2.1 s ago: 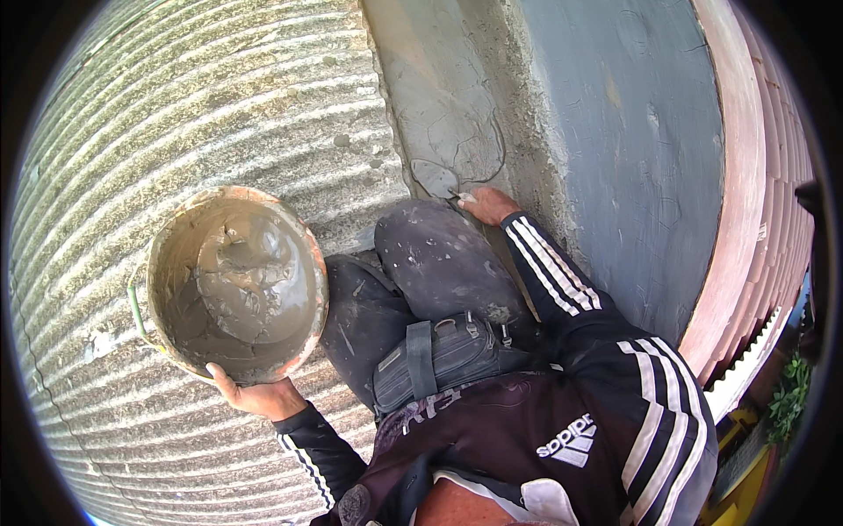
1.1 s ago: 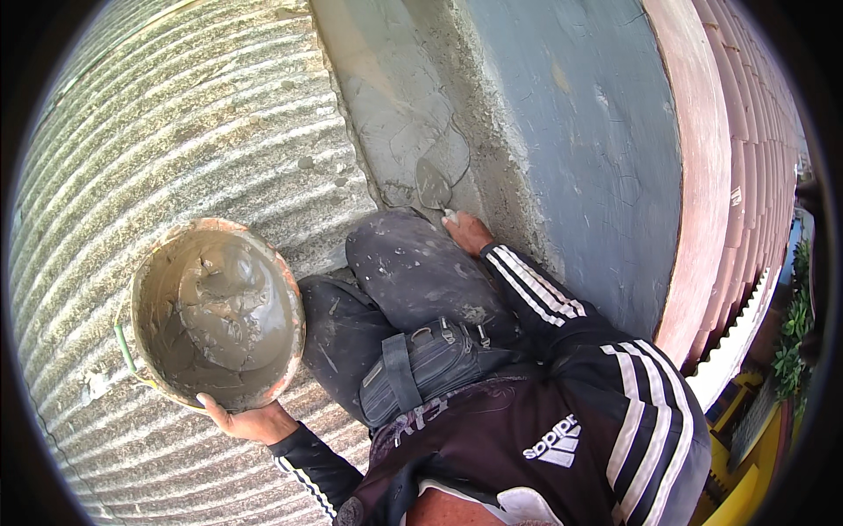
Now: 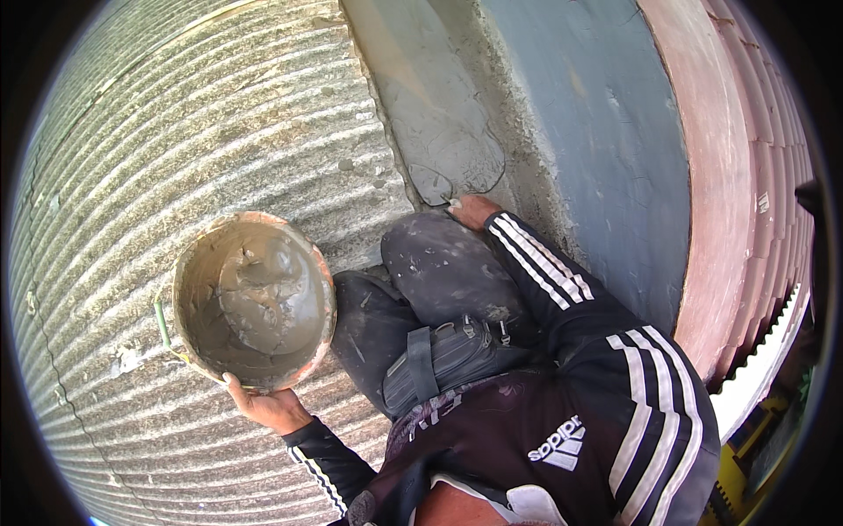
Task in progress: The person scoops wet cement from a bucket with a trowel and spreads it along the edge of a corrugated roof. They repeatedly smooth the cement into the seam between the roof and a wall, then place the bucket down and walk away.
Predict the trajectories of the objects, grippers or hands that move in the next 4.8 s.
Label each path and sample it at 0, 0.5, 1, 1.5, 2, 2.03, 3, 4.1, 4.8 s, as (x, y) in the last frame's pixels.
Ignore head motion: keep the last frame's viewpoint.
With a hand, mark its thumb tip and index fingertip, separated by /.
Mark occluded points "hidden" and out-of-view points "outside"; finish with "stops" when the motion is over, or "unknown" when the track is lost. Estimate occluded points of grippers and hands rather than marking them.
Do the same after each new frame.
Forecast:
orange cement bucket with green handle: (254, 302) (258, 300) (254, 303) (255, 303) (256, 301) (255, 301) (255, 303) (246, 316) (244, 319)
trowel with wooden handle: (445, 197) (377, 152) (278, 263) (268, 285) (262, 304) (260, 309) (328, 176) (404, 136) (412, 148)
left hand: (224, 377)/(226, 355) (214, 369)/(215, 349) (213, 367)/(213, 347) (213, 367)/(214, 349) (213, 366)/(214, 348) (213, 366)/(214, 347) (211, 376)/(208, 355) (209, 379)/(206, 364) (206, 386)/(205, 370)
right hand: (451, 208)/(464, 206) (421, 162)/(426, 144) (292, 258)/(317, 239) (293, 273)/(314, 280) (284, 296)/(300, 289) (287, 300)/(300, 296) (377, 215)/(367, 176) (416, 153)/(423, 146) (424, 165)/(432, 152)

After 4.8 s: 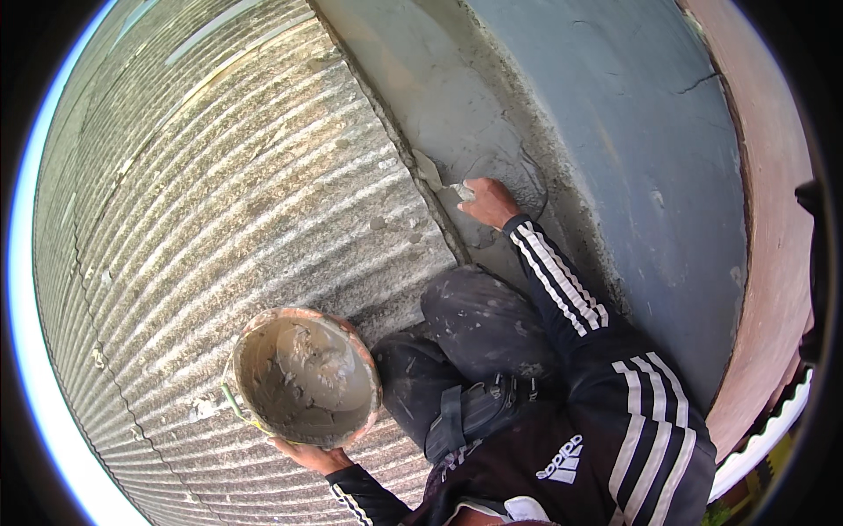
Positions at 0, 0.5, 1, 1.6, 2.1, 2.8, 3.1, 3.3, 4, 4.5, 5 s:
trowel with wooden handle: (445, 185) (408, 138) (411, 133) (403, 118) (436, 178) (436, 175) (406, 127) (433, 171) (311, 325) (306, 346) (289, 362)
left hand: (276, 440)/(275, 423) (273, 442)/(276, 417) (274, 443)/(276, 420) (274, 442)/(277, 418) (280, 434)/(275, 421) (277, 434)/(275, 417) (279, 435)/(276, 418) (281, 433)/(276, 420) (277, 430)/(277, 405) stops
right hand: (460, 204)/(467, 185) (424, 148)/(425, 143) (434, 143)/(435, 138) (429, 126)/(428, 129) (454, 187)/(457, 183) (455, 183)/(453, 177) (428, 131)/(428, 132) (455, 180)/(456, 179) (346, 312)/(338, 287) (318, 343)/(329, 327) (311, 366)/(323, 352)

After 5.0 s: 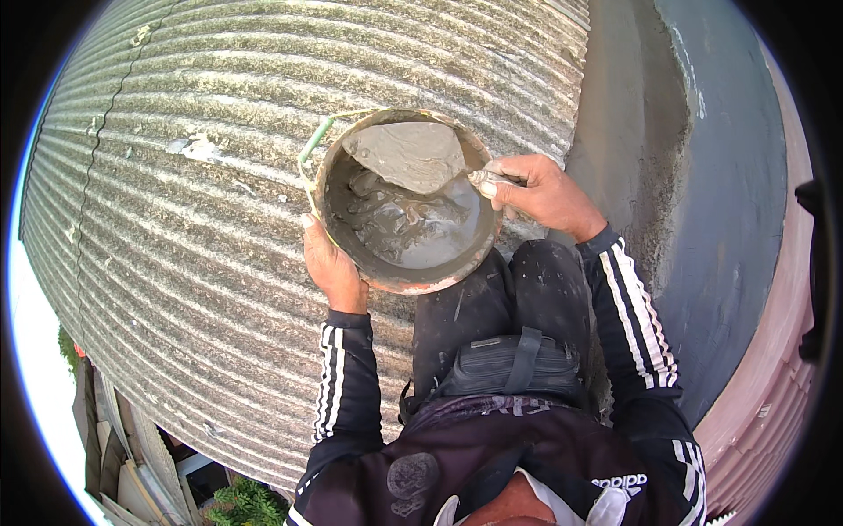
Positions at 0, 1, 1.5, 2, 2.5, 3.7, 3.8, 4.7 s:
orange cement bucket with green handle: (408, 201) (407, 200) (391, 199) (383, 199) (377, 200) (399, 202) (405, 202) (408, 200)
trowel with wooden handle: (450, 168) (413, 236) (600, 218) (554, 229) (564, 210) (598, 241) (600, 190) (398, 214)
left hand: (305, 218)/(330, 199) (296, 225)/(323, 200) (288, 221)/(300, 210) (295, 221)/(301, 208) (287, 221)/(297, 210) (289, 226)/(318, 202) (293, 233)/(323, 203) (321, 227)/(323, 206)
right hand: (483, 189)/(485, 193) (451, 257)/(458, 247) (595, 248)/(603, 236) (555, 251)/(565, 248) (564, 231)/(572, 229) (593, 260)/(600, 253) (607, 227)/(610, 215) (436, 223)/(449, 217)

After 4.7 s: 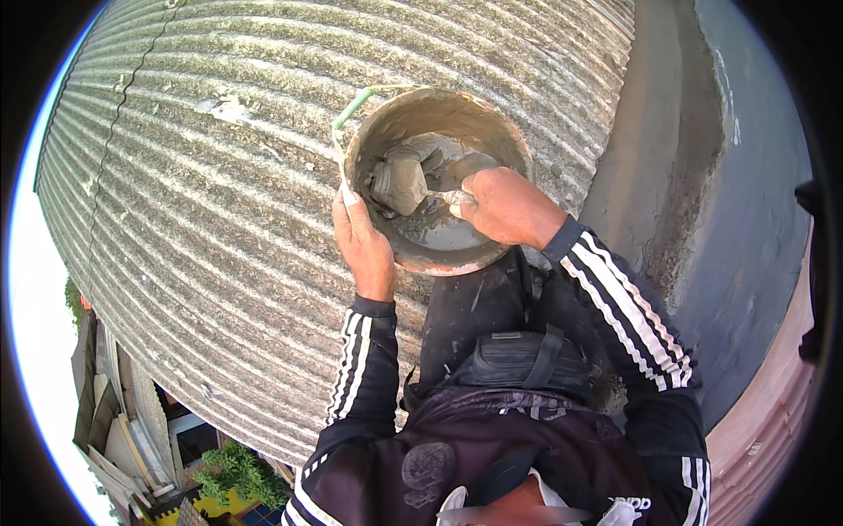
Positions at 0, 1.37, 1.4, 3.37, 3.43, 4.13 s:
orange cement bucket with green handle: (439, 181) (393, 188) (393, 187) (433, 200) (436, 199) (442, 171)
trowel with wooden handle: (427, 193) (561, 266) (560, 266) (590, 300) (593, 289) (513, 224)
left hand: (348, 198)/(352, 178) (328, 193)/(342, 191) (328, 194)/(343, 192) (351, 218)/(329, 203) (349, 212)/(336, 203) (368, 194)/(368, 174)
right hand: (465, 208)/(478, 203) (560, 290)/(568, 287) (559, 290)/(567, 287) (580, 327)/(593, 323) (592, 321)/(605, 314) (538, 246)/(555, 237)

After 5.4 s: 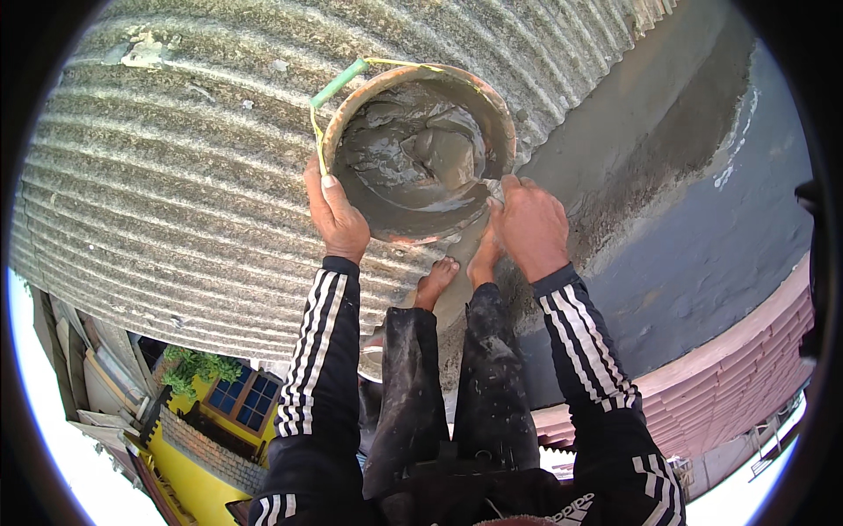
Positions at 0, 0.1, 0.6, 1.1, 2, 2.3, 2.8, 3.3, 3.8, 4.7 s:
orange cement bucket with green handle: (419, 154) (417, 155) (419, 154) (406, 154) (330, 170) (342, 169) (329, 178) (333, 178) (338, 176) (320, 178)
trowel with wooden handle: (474, 176) (463, 172) (415, 157) (459, 211) (620, 188) (623, 179) (619, 176) (624, 172) (604, 182) (640, 181)
left hand: (324, 176)/(321, 145) (325, 176)/(322, 145) (327, 176)/(325, 146) (309, 180)/(300, 159) (262, 205)/(240, 188) (273, 199)/(255, 183) (259, 213)/(236, 198) (261, 201)/(242, 195) (268, 200)/(248, 191) (251, 214)/(230, 198)
right hand: (497, 205)/(512, 195) (484, 199)/(501, 192) (433, 186)/(452, 181) (473, 227)/(494, 218) (611, 182)/(606, 185) (613, 171)/(608, 175) (612, 169)/(605, 171) (617, 165)/(610, 170) (595, 178)/(592, 186) (630, 174)/(623, 178)

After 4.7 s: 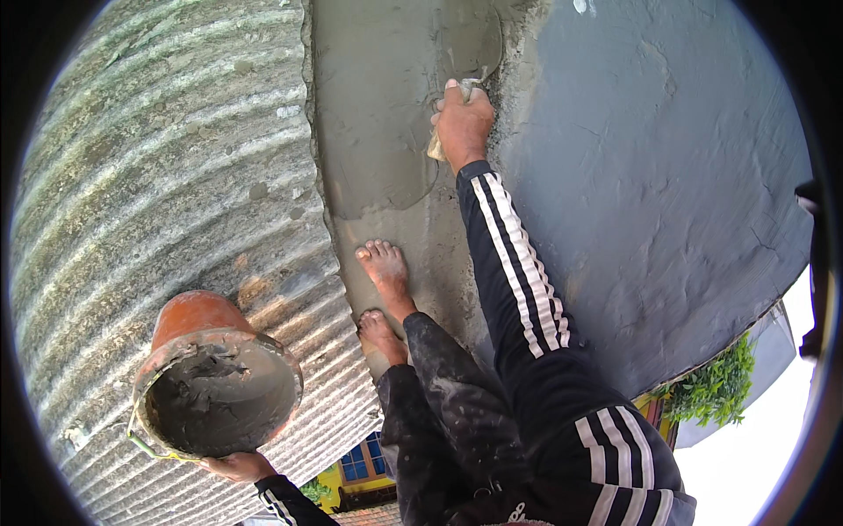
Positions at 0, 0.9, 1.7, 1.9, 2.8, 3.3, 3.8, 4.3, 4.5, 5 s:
orange cement bucket with green handle: (217, 380) (217, 366) (214, 385) (213, 388) (211, 355) (208, 369) (210, 371) (211, 373) (211, 371) (214, 367)
trowel with wooden handle: (470, 82) (444, 196) (243, 382) (245, 401) (396, 218) (461, 153) (474, 136) (449, 117) (477, 101) (471, 127)
left hand: (210, 457)/(193, 454) (214, 449)/(196, 444) (203, 440)/(182, 418) (203, 439)/(181, 418) (210, 431)/(188, 431) (206, 437)/(190, 434) (207, 440)/(191, 438) (209, 442)/(193, 440) (209, 441)/(194, 440) (211, 435)/(195, 436)
right hand: (450, 86)/(446, 98) (435, 201)/(427, 211) (279, 387)/(276, 376) (278, 404)/(278, 391) (374, 250)/(386, 246) (436, 156)/(435, 161) (462, 145)/(455, 151) (431, 122)/(434, 128) (459, 110)/(456, 114) (461, 136)/(456, 145)

